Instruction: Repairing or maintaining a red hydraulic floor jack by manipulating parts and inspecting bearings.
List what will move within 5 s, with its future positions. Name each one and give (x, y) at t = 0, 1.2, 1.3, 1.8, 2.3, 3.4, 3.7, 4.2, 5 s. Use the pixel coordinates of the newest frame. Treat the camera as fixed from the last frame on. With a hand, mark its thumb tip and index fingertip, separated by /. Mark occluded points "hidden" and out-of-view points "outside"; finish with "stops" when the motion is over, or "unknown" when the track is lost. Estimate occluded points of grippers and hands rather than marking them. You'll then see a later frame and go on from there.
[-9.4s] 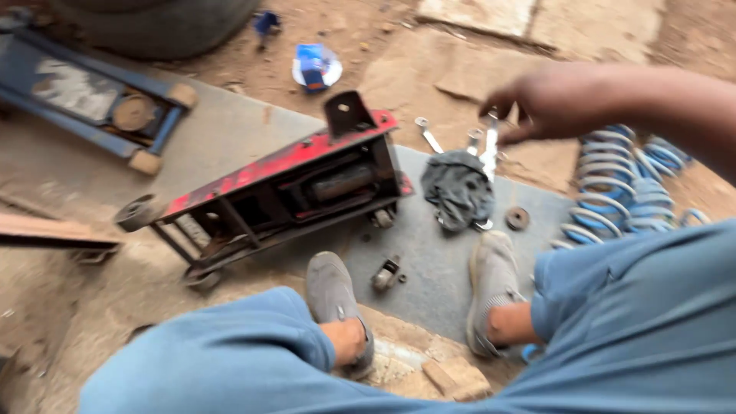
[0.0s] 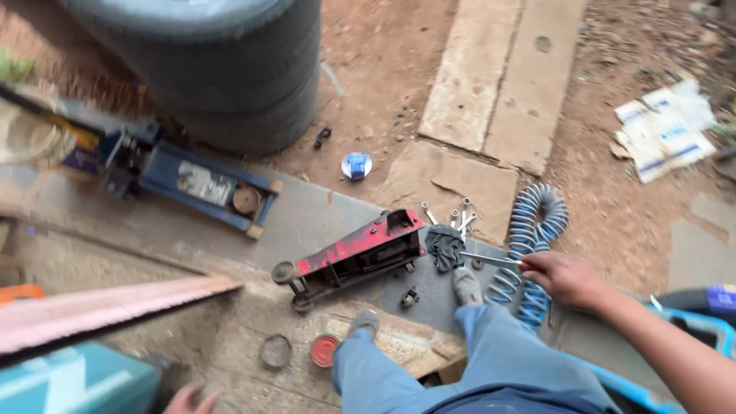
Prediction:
red-handled screwdriver: (508, 262) (420, 215) (419, 215) (412, 213) (412, 209) (409, 211) (409, 214) (406, 219) (407, 229)
right hand: (528, 274)/(525, 261) (425, 214)/(424, 213) (425, 214)/(422, 213) (419, 214)/(415, 214) (419, 208)/(416, 208) (417, 210)/(412, 211) (417, 210)/(410, 211) (416, 214)/(408, 215) (414, 228)/(411, 226)

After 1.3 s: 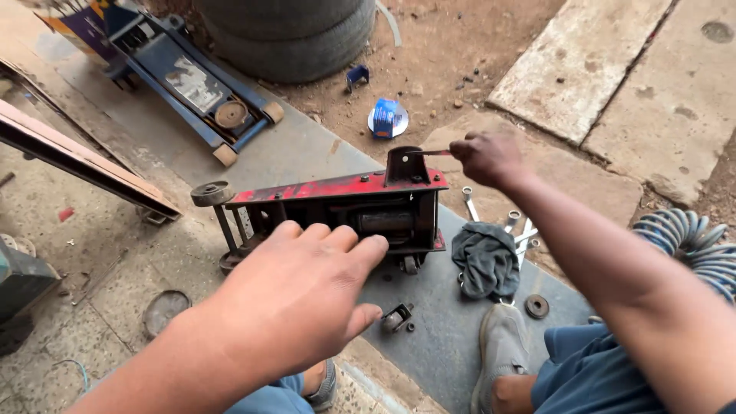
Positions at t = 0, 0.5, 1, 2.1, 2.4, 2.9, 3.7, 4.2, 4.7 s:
red-handled screwdriver: (444, 152) (435, 151) (437, 144) (432, 150) (431, 155) (422, 162) (418, 173) (406, 181) (409, 182)
left hand: (367, 317)/(369, 255) (334, 312)/(335, 248) (318, 328)/(327, 254) (316, 327)/(325, 250) (318, 325)/(325, 247) (322, 324)/(330, 243) (326, 325)/(333, 245) (335, 322)/(340, 239) (335, 322)/(343, 238)
right hand: (455, 148)/(451, 153) (447, 154)/(441, 155) (448, 142)/(444, 145) (445, 148)/(437, 154) (444, 148)/(434, 152) (441, 155)/(429, 159) (429, 171)/(427, 173) (418, 196)/(421, 190) (420, 202)/(420, 193)

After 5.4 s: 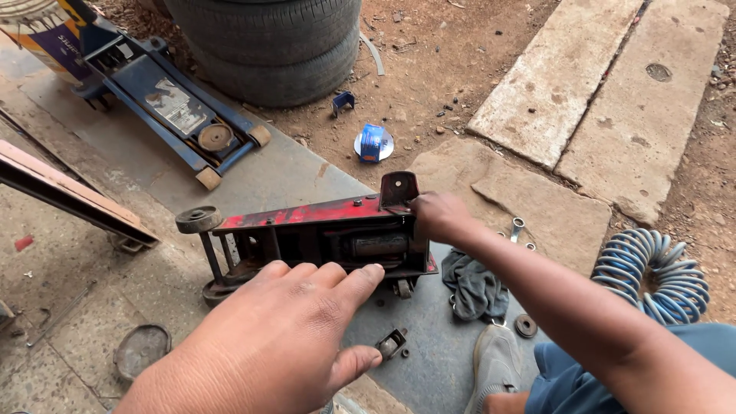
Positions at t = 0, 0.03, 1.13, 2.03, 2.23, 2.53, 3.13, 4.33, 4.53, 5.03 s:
red-handled screwdriver: (407, 210) (405, 210) (392, 213) (400, 207) (406, 198) (429, 177) (415, 188) (429, 200) stops
left hand: (368, 360)/(366, 267) (368, 360)/(367, 268) (380, 364)/(376, 268) (380, 356)/(377, 263) (379, 355)/(376, 262) (378, 360)/(377, 268) (382, 358)/(378, 266) (386, 358)/(387, 264) (388, 356)/(387, 261) (377, 365)/(379, 269)
right hand: (420, 233)/(417, 218) (419, 230)/(416, 217) (395, 209)/(397, 214) (404, 208)/(406, 213) (413, 200)/(412, 200) (435, 172)/(441, 177) (428, 177)/(436, 183) (440, 204)/(447, 207) (420, 204)/(426, 207) (447, 198)/(449, 204)

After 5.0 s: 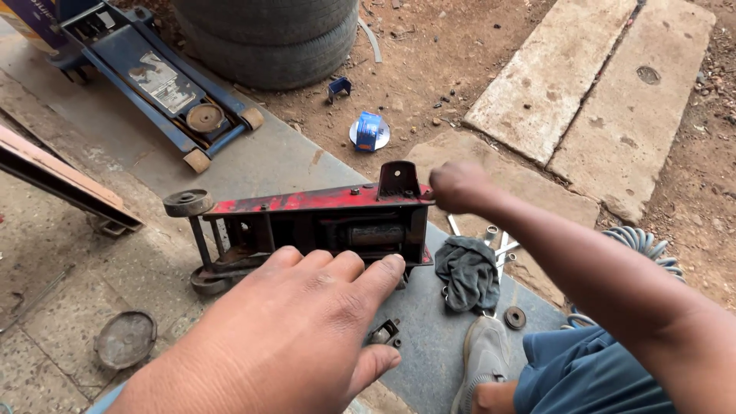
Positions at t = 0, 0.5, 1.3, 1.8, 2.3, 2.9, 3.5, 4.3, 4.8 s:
red-handled screwdriver: (429, 192) (428, 186) (408, 170) (408, 158) (417, 165) (429, 173) (416, 189) (409, 190) (411, 201)
left hand: (384, 365)/(386, 264) (382, 368)/(382, 265) (385, 384)/(388, 278) (377, 386)/(379, 273) (374, 386)/(376, 279) (376, 386)/(381, 273) (384, 384)/(383, 279) (390, 374)/(391, 268) (386, 376)/(388, 270)
right hand: (445, 191)/(447, 197) (447, 185)/(451, 198) (410, 165)/(407, 141) (406, 166)/(414, 169) (406, 171)/(413, 170) (415, 178)/(420, 176) (417, 189)/(412, 186) (408, 199)/(402, 188) (403, 204)/(404, 195)

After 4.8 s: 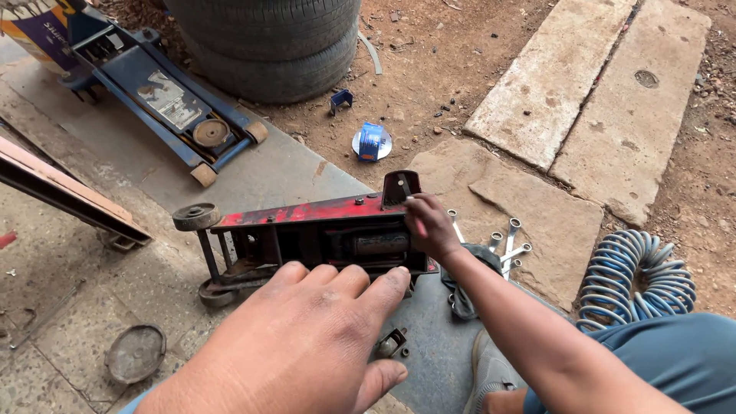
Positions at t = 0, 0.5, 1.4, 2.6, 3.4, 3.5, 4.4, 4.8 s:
red-handled screwdriver: (414, 209) (421, 215) (411, 215) (412, 218) (419, 206) (406, 205) (431, 185) (427, 175)
right hand: (406, 212)/(407, 203) (414, 213)/(415, 203) (407, 224)/(404, 214) (408, 227)/(405, 215) (415, 217)/(420, 205) (412, 218)/(412, 205) (439, 190)/(428, 186) (441, 177)/(424, 178)

